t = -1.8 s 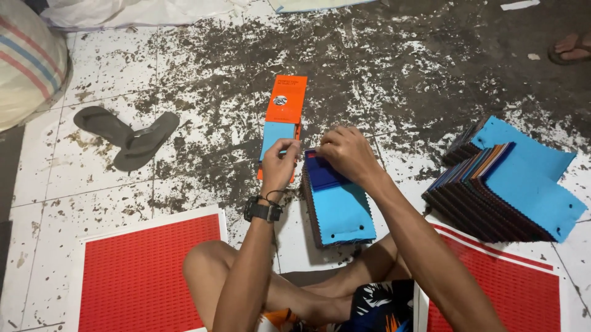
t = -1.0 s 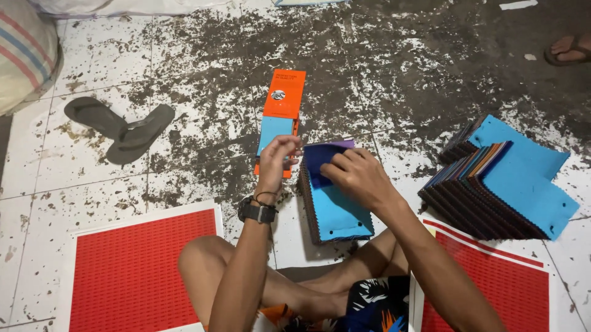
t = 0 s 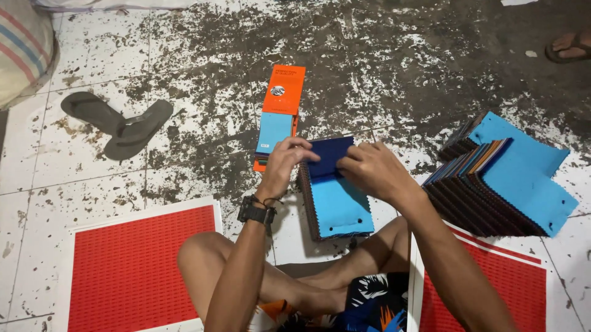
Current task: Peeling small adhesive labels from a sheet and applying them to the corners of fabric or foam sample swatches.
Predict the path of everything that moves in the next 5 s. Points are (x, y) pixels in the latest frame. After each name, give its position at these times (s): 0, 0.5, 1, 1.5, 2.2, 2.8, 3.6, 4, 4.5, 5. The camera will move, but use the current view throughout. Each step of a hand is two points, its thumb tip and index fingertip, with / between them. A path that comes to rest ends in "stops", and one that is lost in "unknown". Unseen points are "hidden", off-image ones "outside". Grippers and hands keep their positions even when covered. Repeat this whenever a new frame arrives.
small red adhesive label: hidden hidden (294, 149) hidden hidden (313, 148) stops
left hand: (301, 151)/(318, 158) (297, 146)/(305, 151) (279, 141)/(306, 136) (291, 143)/(304, 141) (314, 151)/(316, 150) (302, 148)/(301, 140) (303, 152)/(305, 142) (308, 149)/(305, 142) (308, 151)/(306, 145) (299, 145)/(303, 139)
right hand: (343, 170)/(344, 168) (340, 177)/(329, 171) (301, 147)/(297, 139) (300, 147)/(301, 142) (321, 150)/(314, 137) (321, 149)/(317, 150) (319, 148)/(318, 150) (321, 152)/(322, 149) (318, 150)/(322, 142) (323, 146)/(326, 141)

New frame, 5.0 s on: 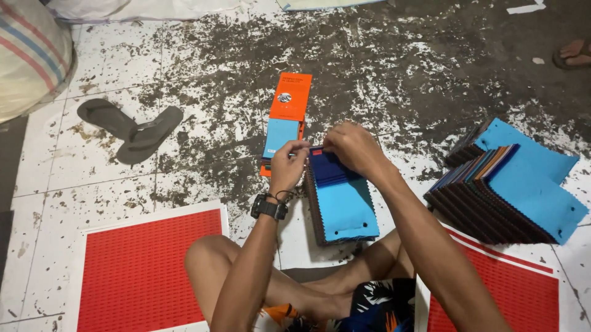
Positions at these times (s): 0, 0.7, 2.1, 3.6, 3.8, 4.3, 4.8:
left hand: (304, 149)/(309, 143) (305, 145)/(319, 145) (338, 178)/(336, 177) (432, 271)/(442, 249) (429, 272)/(440, 249) (433, 273)/(440, 251) (433, 261)/(440, 253)
right hand: (328, 149)/(331, 145) (330, 166)/(335, 161) (355, 192)/(348, 177) (430, 260)/(440, 259) (432, 259)/(440, 258) (442, 263)/(447, 260) (441, 264)/(442, 256)

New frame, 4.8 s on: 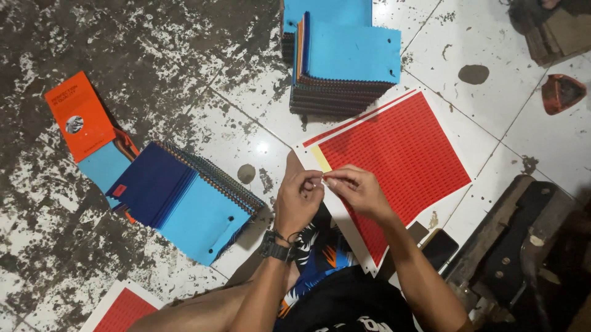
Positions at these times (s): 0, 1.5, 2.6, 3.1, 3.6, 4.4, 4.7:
small red adhesive label: hidden (325, 175) (319, 175) hidden hidden (318, 158) (315, 161)
small red adhesive label: (324, 176) hidden (303, 159) hidden hidden hidden hidden
left hand: (319, 190)/(321, 176) (323, 178)/(323, 176) (318, 178)/(299, 160) (335, 199)/(316, 157) (333, 197)/(318, 156) (326, 191)/(303, 150) (324, 185)/(293, 151)
right hand: (330, 183)/(327, 173) (331, 173)/(327, 174) (346, 168)/(338, 167) (331, 184)/(338, 176) (330, 185)/(334, 184) (335, 193)/(332, 185) (339, 190)/(332, 164)

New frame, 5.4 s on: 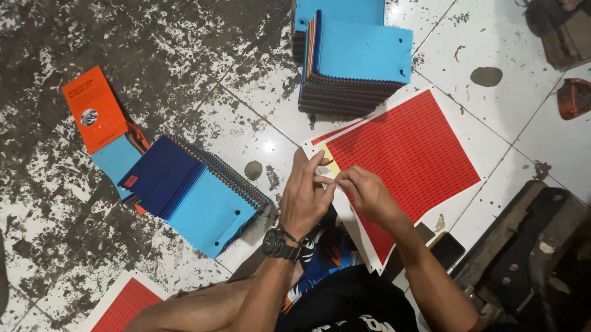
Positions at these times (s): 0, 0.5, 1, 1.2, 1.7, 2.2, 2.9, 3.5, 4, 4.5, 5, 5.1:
blue fabric swatch booklet with multicolored pages: (190, 196) (190, 196) (190, 196) (190, 196) (190, 196) (190, 196) (190, 196) (190, 196) (192, 200) (191, 202) (189, 206) (184, 209)
small red adhesive label: hidden (344, 185) (345, 186) (345, 187) hidden hidden hidden (79, 224) (82, 208) (77, 206) (74, 210) (70, 210)
small red adhesive label: hidden hidden hidden hidden (305, 145) (312, 147) hidden hidden hidden (76, 191) (77, 196) (77, 197)
small red adhesive label: hidden hidden hidden hidden (330, 162) (336, 168) (329, 173) (115, 227) hidden hidden hidden hidden
left hand: (330, 185)/(321, 150) (339, 195)/(327, 153) (337, 200)/(329, 153) (338, 197)/(330, 154) (334, 189)/(303, 150) (341, 193)/(310, 148) (338, 195)/(309, 154) (74, 241)/(97, 207) (66, 206)/(74, 192) (82, 200)/(75, 191) (50, 214)/(79, 192) (48, 217)/(85, 194)
right hand: (340, 182)/(338, 181) (341, 191)/(347, 180) (339, 188)/(341, 186) (349, 190)/(351, 182) (344, 186)/(343, 178) (346, 189)/(338, 161) (356, 168)/(354, 153) (175, 151)/(165, 146) (149, 164)/(145, 158) (144, 163)/(154, 162) (182, 197)/(180, 196) (176, 204)/(174, 199)

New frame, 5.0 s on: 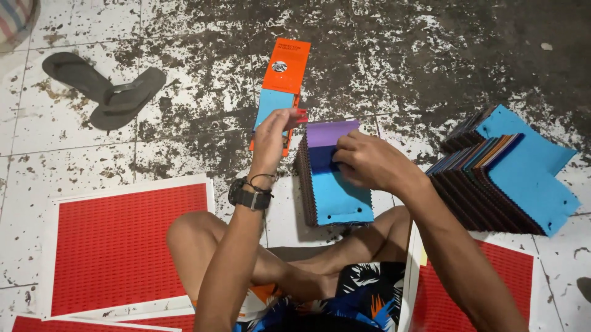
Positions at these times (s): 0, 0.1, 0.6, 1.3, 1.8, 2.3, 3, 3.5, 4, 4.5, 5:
small red adhesive label: (302, 119) (305, 117) (325, 131) (326, 133) (318, 128) (313, 128) hidden hidden (314, 128) hidden hidden
left hand: (284, 109)/(300, 111) (284, 110)/(304, 114) (295, 119)/(323, 126) (305, 127)/(322, 129) (310, 136)/(307, 120) (309, 138)/(307, 124) (310, 129)/(306, 126) (311, 130)/(307, 125) (298, 123)/(306, 119) stops
right hand: (341, 166)/(340, 165) (338, 167)/(337, 163) (338, 132)/(333, 134) (336, 137)/(334, 137) (324, 129)/(323, 130) (321, 132)/(319, 132) (326, 125)/(322, 120) (325, 130)/(327, 125) (328, 125)/(328, 123) (323, 124)/(332, 132) (326, 131)/(327, 131)

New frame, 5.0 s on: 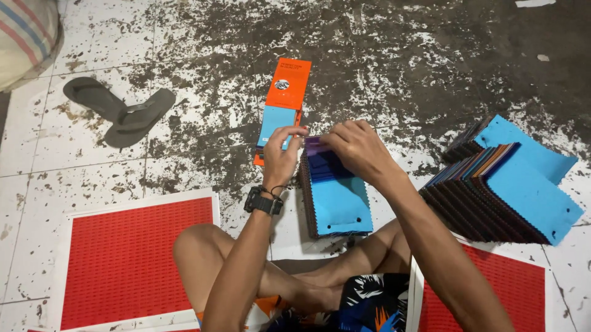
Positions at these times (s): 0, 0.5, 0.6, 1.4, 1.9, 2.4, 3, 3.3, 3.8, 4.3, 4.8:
left hand: (298, 138)/(308, 131) (292, 141)/(301, 122) (297, 143)/(304, 122) (303, 145)/(299, 126) (307, 147)/(306, 142) (307, 146)/(303, 137) (311, 144)/(302, 133) (305, 140)/(300, 133) (293, 142)/(308, 136) (286, 136)/(297, 123) (294, 139)/(298, 120)
right hand: (325, 144)/(326, 143) (334, 160)/(329, 155) (330, 155)/(326, 152) (324, 149)/(322, 150) (321, 145)/(320, 147) (320, 145)/(320, 148) (322, 144)/(322, 138) (322, 141)/(327, 140) (324, 142)/(329, 142) (326, 179)/(328, 176) (328, 145)/(326, 143)

